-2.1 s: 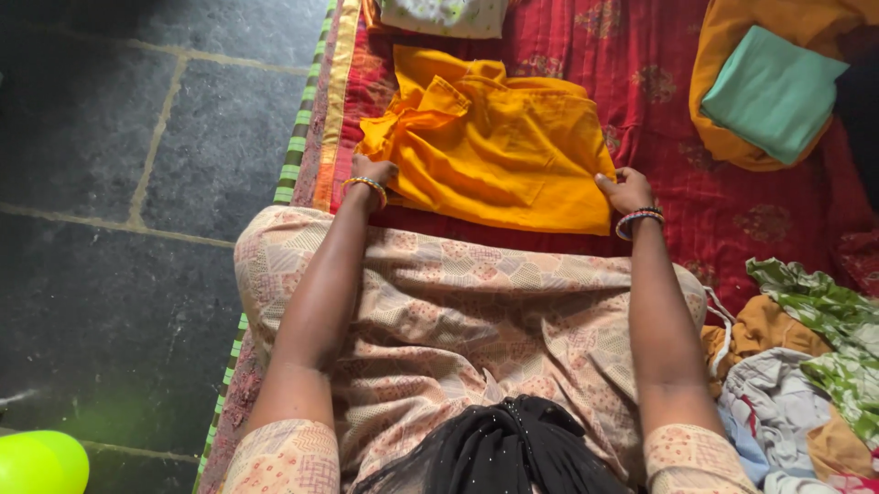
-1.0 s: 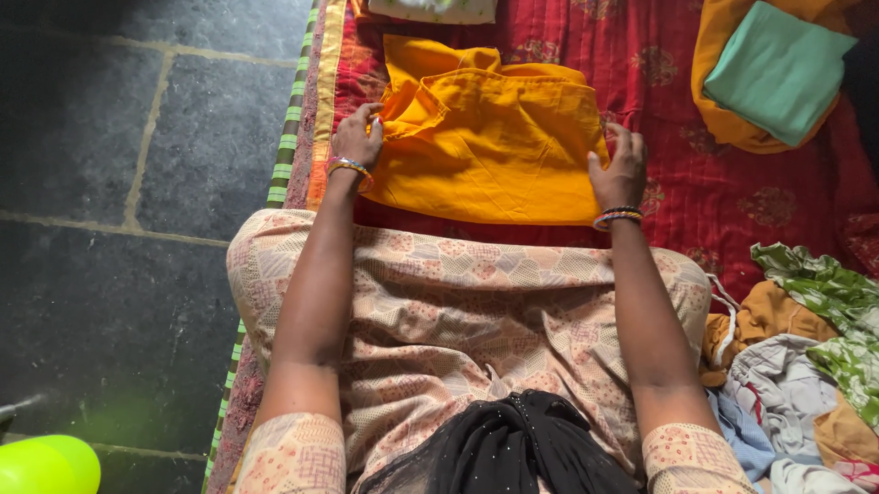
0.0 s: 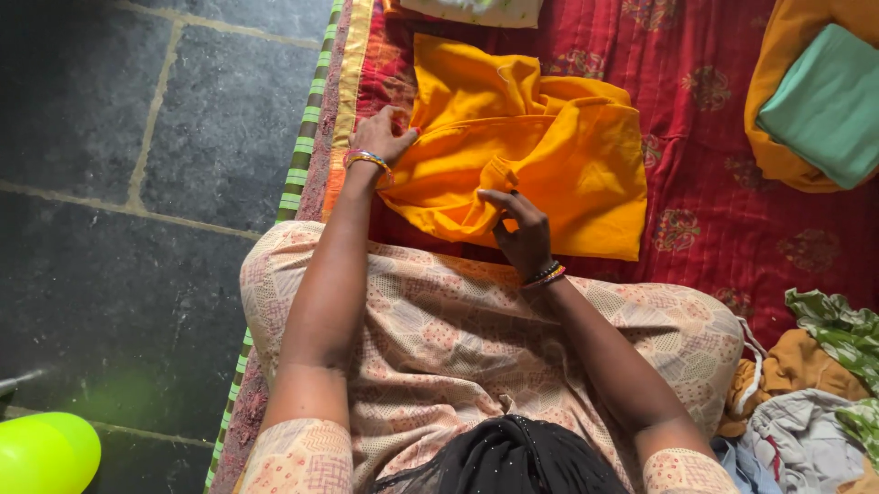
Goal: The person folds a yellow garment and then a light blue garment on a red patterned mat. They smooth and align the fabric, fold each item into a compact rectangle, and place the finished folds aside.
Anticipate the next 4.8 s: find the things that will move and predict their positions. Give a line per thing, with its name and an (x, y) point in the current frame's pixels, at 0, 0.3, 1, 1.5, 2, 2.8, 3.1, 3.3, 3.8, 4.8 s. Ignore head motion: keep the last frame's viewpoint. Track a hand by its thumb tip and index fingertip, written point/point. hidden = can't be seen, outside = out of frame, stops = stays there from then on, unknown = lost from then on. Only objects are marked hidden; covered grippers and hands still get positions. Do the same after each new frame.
yellow garment: (515, 154) (516, 156) (510, 166) (503, 166) (498, 171) (496, 166) (497, 167) (495, 165) (489, 166) (514, 157)
left hand: (415, 133)/(399, 115) (406, 148)/(395, 130) (391, 157)/(366, 128) (418, 186)/(420, 172) (456, 177)/(432, 139) (370, 103)/(363, 75) (390, 104)/(361, 85) (385, 95)/(372, 76) (376, 92)/(365, 78) (387, 151)/(391, 127)
right hand: (496, 216)/(482, 190) (502, 203)/(495, 170) (494, 207)/(489, 176) (556, 160)/(554, 142) (605, 135)/(615, 121) (577, 134)/(605, 100) (577, 132)/(605, 99) (576, 132)/(605, 100) (572, 139)/(589, 106) (609, 181)/(650, 153)

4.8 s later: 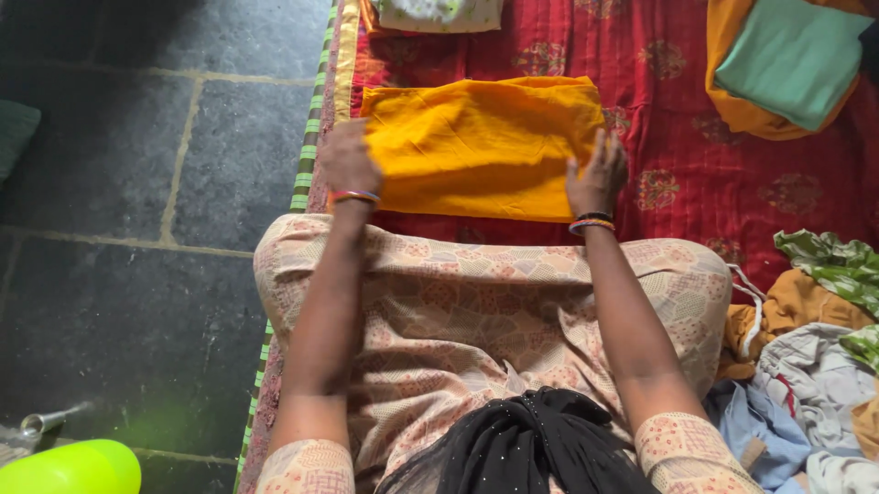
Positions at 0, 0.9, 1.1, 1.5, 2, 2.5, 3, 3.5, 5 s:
yellow garment: (481, 148) (474, 157) (474, 157) (474, 157) (474, 157) (474, 157) (474, 157) (467, 159) (458, 210)
left hand: (362, 155)/(364, 133) (459, 214)/(434, 145) (460, 213)/(433, 143) (461, 216)/(437, 145) (531, 191)/(546, 156) (522, 148)/(513, 108) (391, 139)/(371, 110) (429, 160)/(410, 152) (411, 200)/(449, 191)
right hand: (571, 160)/(603, 129) (534, 118)/(556, 85) (542, 120)/(564, 86) (554, 170)/(587, 141) (561, 171)/(596, 144) (554, 175)/(588, 148) (555, 173)/(589, 145) (572, 154)/(595, 150) (518, 169)/(511, 147)

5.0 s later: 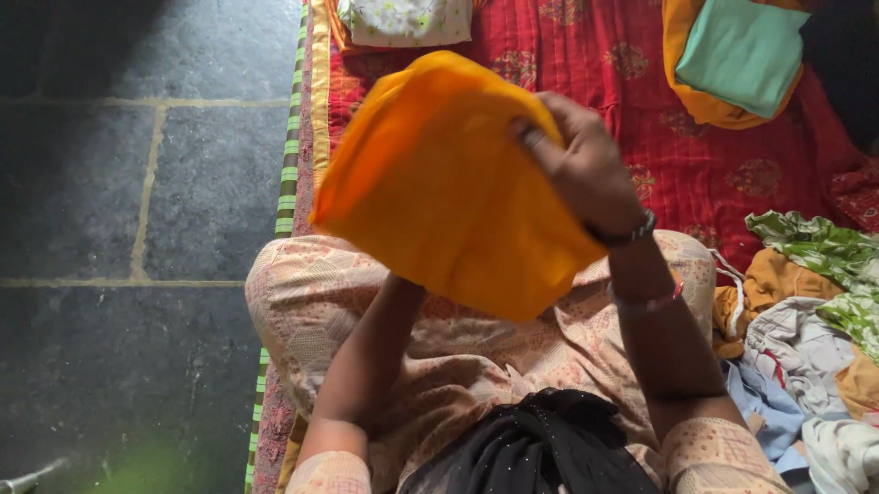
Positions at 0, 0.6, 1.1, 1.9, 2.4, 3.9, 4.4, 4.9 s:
yellow garment: (456, 185) (441, 179) (464, 152) (502, 147) (502, 143) (494, 161) stops
left hand: (407, 181)/(441, 174) (419, 175)/(447, 170) (408, 140)/(434, 136) (456, 177)/(428, 170) (444, 190)/(425, 190) (509, 246)/(496, 190) (510, 242)/(498, 193) (475, 233)/(465, 171)
right hand: (518, 131)/(508, 113) (560, 154)/(528, 151) (531, 166)/(529, 149) (557, 156)/(576, 158) (559, 173)/(564, 175) (475, 110)/(478, 80) (510, 130)/(537, 99) (508, 194)/(543, 151)

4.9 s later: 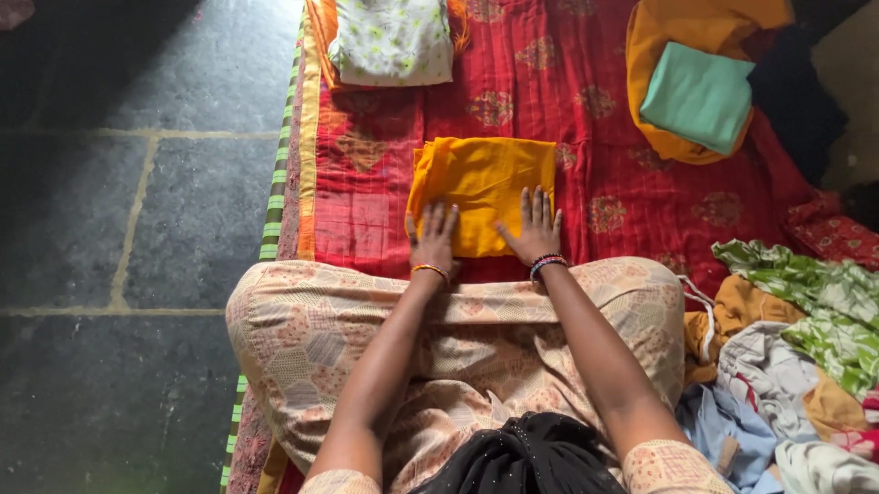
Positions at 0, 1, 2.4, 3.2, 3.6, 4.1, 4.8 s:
left hand: (464, 263)/(453, 204) (429, 188)/(426, 169) (466, 245)/(454, 188) (475, 255)/(460, 199) (478, 256)/(464, 198) (469, 235)/(438, 186) (484, 202)/(478, 171)
right hand: (495, 226)/(526, 186) (566, 174)/(573, 165) (465, 195)/(472, 170) (474, 160)/(492, 129) (489, 196)/(506, 163) (504, 229)/(523, 197) (492, 230)/(512, 197)

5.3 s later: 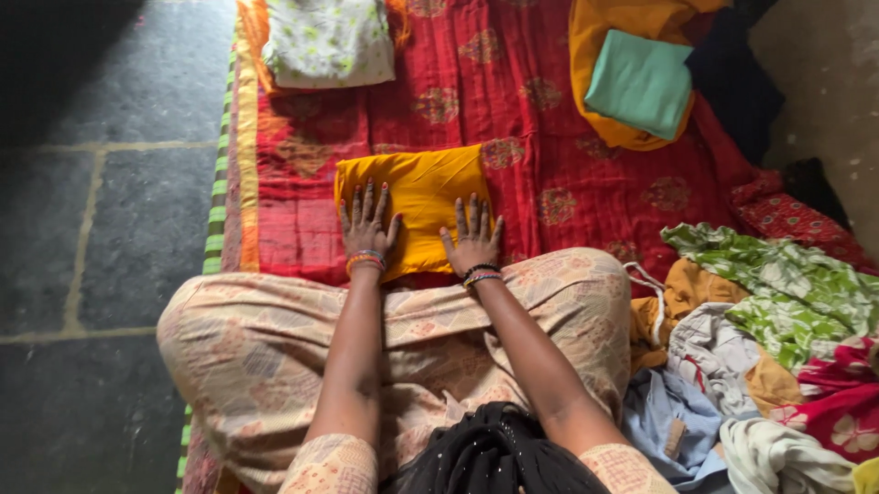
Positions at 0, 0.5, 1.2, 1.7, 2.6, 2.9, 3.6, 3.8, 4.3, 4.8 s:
yellow garment: (415, 211) (415, 211) (415, 211) (421, 217) (363, 219) (370, 229) (435, 219) (442, 225) (422, 190) (335, 40)
left hand: (399, 215)/(383, 183) (409, 241)/(391, 209) (427, 252)/(421, 239) (414, 234)/(435, 248) (341, 228)/(380, 217) (361, 237)/(393, 226) (353, 212)/(367, 180) (381, 224)/(387, 197) (392, 192)/(389, 146) (260, 10)/(250, 1)
right hand: (442, 231)/(461, 198) (447, 250)/(461, 217) (437, 232)/(442, 232) (453, 185)/(487, 154) (430, 261)/(423, 256) (462, 232)/(430, 222) (493, 240)/(490, 225) (502, 226)/(492, 222) (526, 204)/(525, 192) (519, 211)/(524, 199)

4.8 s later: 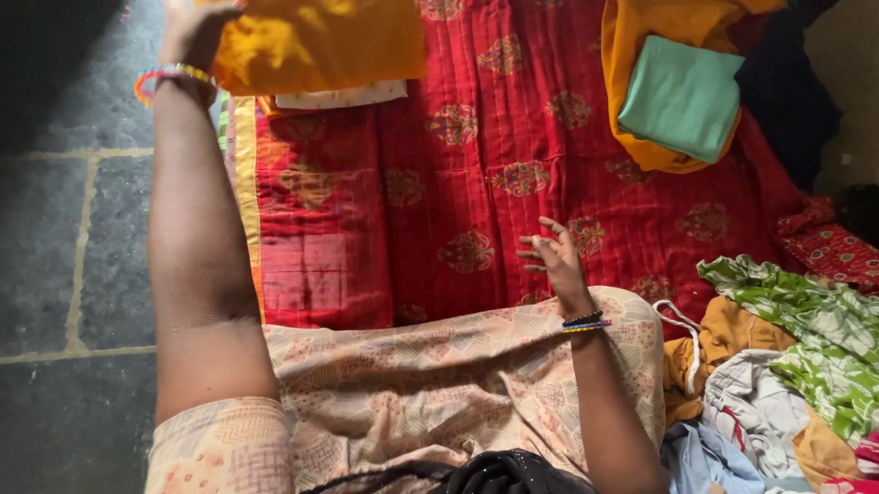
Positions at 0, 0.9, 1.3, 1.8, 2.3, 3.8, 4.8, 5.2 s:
light blue-green garment: (680, 97) (680, 97) (680, 97) (683, 87) (715, 199) (412, 305) (413, 187) (407, 180)
left hand: (232, 4)/outside (370, 225)/(334, 196) (366, 230)/(331, 199) (366, 231)/(331, 197) (367, 205)/(336, 187) (425, 319)/(446, 260) (242, 205)/(254, 193) (261, 192)/(265, 187)
right hand: (536, 236)/(540, 219) (619, 158)/(627, 148) (660, 136)/(709, 141) (714, 127)/(723, 132) (503, 223)/(505, 205) (421, 292)/(421, 266) (607, 190)/(631, 172) (480, 213)/(471, 216)

